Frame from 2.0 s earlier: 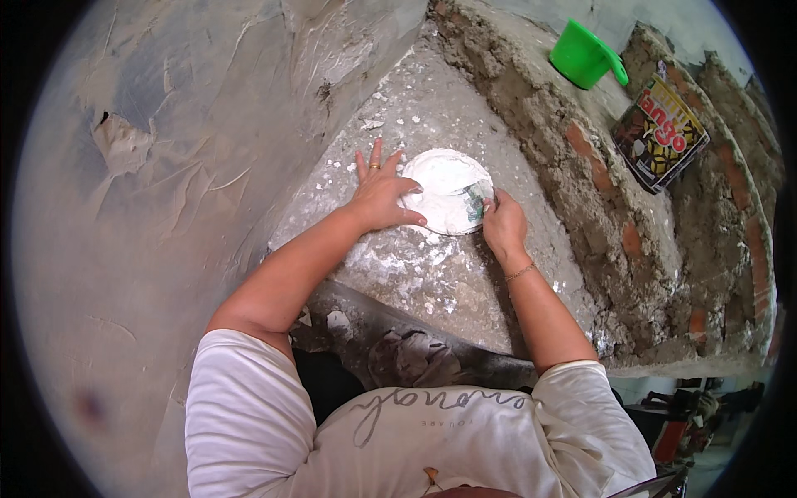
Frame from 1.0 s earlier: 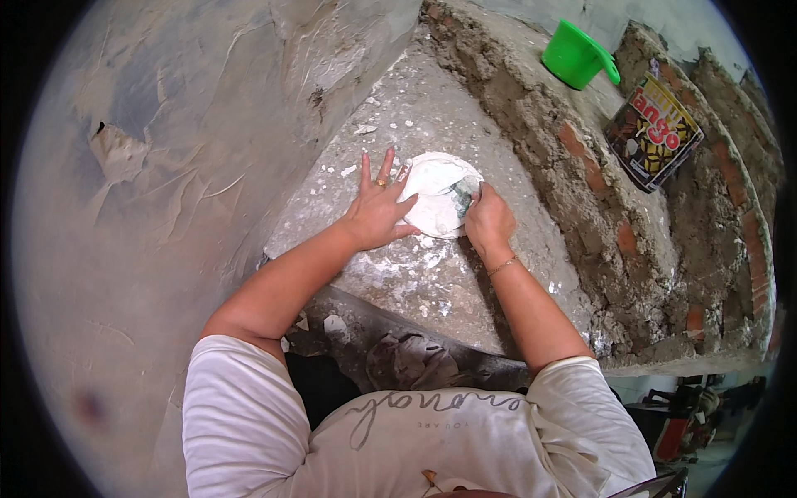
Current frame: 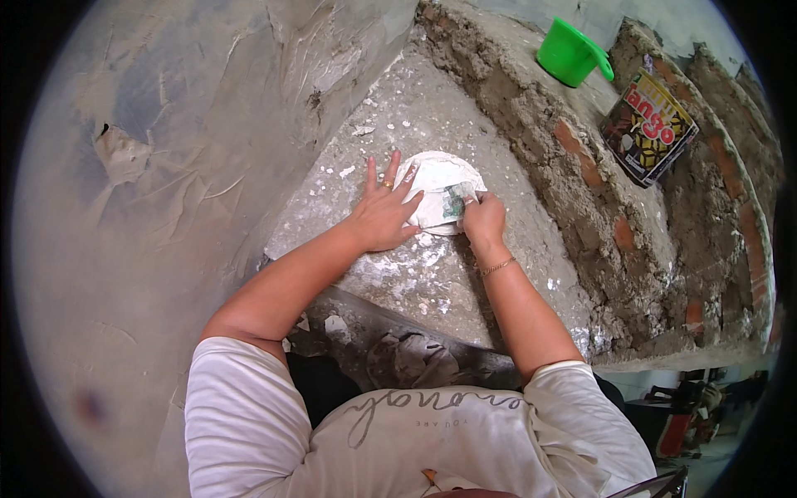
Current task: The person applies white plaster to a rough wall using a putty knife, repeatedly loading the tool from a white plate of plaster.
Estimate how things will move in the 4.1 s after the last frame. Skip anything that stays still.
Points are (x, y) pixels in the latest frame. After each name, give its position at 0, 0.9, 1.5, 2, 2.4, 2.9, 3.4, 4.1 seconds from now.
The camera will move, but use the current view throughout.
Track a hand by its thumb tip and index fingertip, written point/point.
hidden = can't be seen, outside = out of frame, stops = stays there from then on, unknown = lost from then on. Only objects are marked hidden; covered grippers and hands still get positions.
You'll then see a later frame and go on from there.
plaster-covered putty knife: (453, 202) (466, 199) (484, 190) (485, 196) (474, 173) (398, 73) (320, 81) (338, 76)
left hand: (416, 232)/(420, 192) (464, 251)/(461, 175) (439, 250)/(449, 187) (429, 257)/(461, 196) (357, 229)/(332, 165) (348, 264)/(316, 214) stops
right hand: (468, 199)/(477, 195) (466, 205)/(471, 199) (488, 202)/(490, 194) (483, 202)/(485, 191) (483, 189)/(485, 183) (395, 82)/(400, 74) (319, 97)/(321, 80) (338, 92)/(337, 82)

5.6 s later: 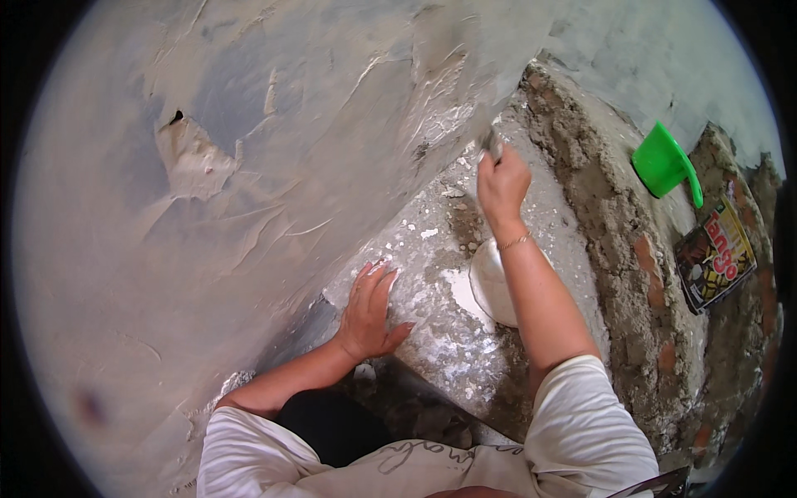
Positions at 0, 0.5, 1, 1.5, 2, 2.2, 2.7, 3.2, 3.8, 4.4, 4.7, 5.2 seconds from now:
plaster-covered putty knife: (493, 142) (494, 158) (475, 136) (432, 138) (473, 102) (463, 149) (471, 109) (520, 107) (498, 135) (499, 119) (494, 144) (480, 121)
right hand: (484, 156)/(486, 136) (484, 172)/(482, 146) (470, 152)/(470, 138) (429, 155)/(436, 153) (473, 110)/(470, 111) (463, 159)/(460, 161) (465, 125)/(471, 114) (531, 121)/(523, 120) (503, 146)/(499, 148) (506, 130)/(499, 130) (502, 149)/(501, 146) (490, 139)/(484, 122)

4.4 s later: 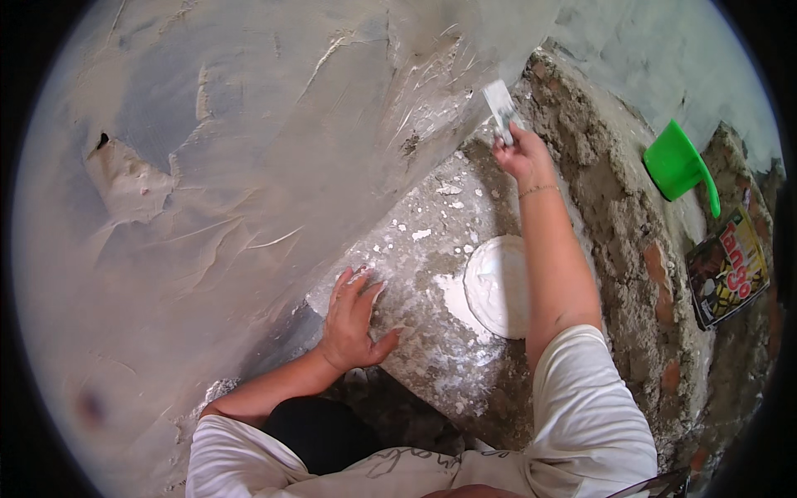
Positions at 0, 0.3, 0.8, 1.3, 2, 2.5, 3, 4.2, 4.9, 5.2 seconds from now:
plaster-covered putty knife: (502, 110) (496, 137) (480, 112) (516, 100) (519, 103) (512, 109) (516, 105) (490, 97) (481, 76) (460, 23)
right hand: (509, 122)/(501, 122) (505, 142)/(504, 139) (490, 132)/(485, 113) (510, 115)/(509, 110) (502, 109)/(501, 105) (499, 128)/(499, 122) (507, 115)/(498, 113) (475, 103)/(469, 103) (482, 108)/(483, 85) (462, 62)/(465, 25)

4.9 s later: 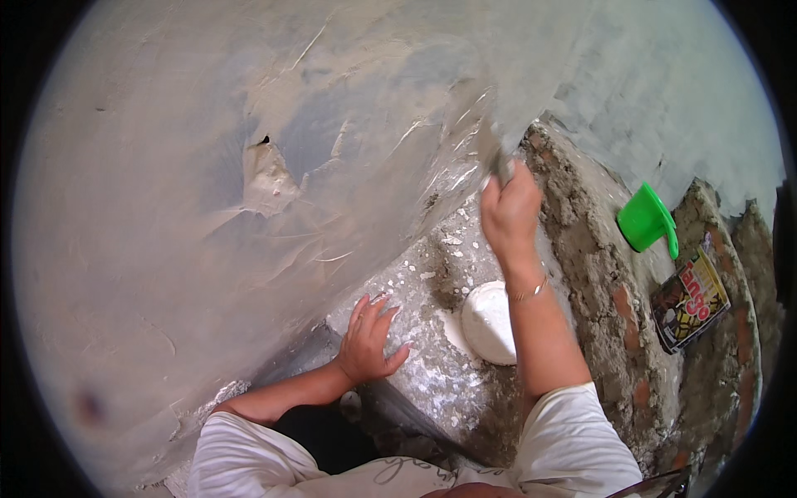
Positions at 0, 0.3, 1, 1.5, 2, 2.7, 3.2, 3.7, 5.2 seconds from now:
plaster-covered putty knife: (494, 153) (484, 108) (479, 126) (479, 161) (499, 160) (473, 195) (465, 196) (423, 217) (478, 193)
right hand: (493, 178)/(495, 160) (481, 140)/(488, 111) (476, 165)/(481, 129) (469, 183)/(479, 162) (494, 188)/(498, 158) (478, 198)/(471, 201) (471, 201)/(462, 197) (422, 252)/(429, 218) (484, 226)/(488, 197)

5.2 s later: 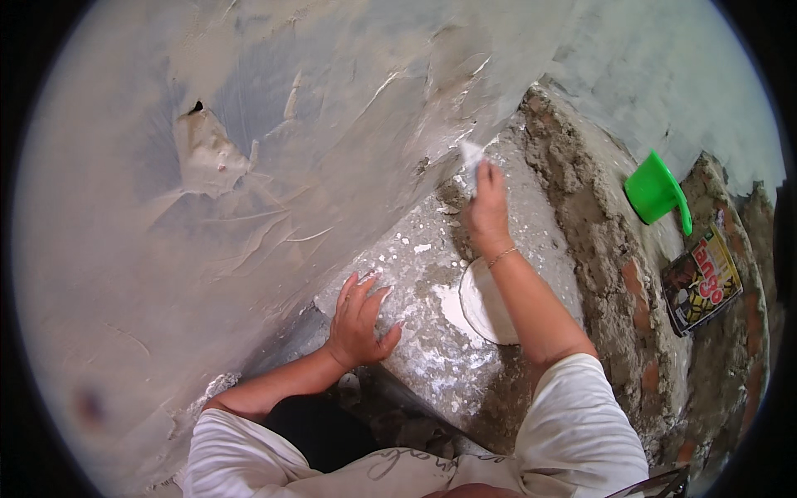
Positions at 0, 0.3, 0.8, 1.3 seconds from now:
plaster-covered putty knife: (472, 158) (487, 97) (511, 134) (497, 136)
right hand: (480, 193)/(483, 161) (484, 133)/(494, 96) (504, 159)/(510, 128) (496, 172)/(503, 136)

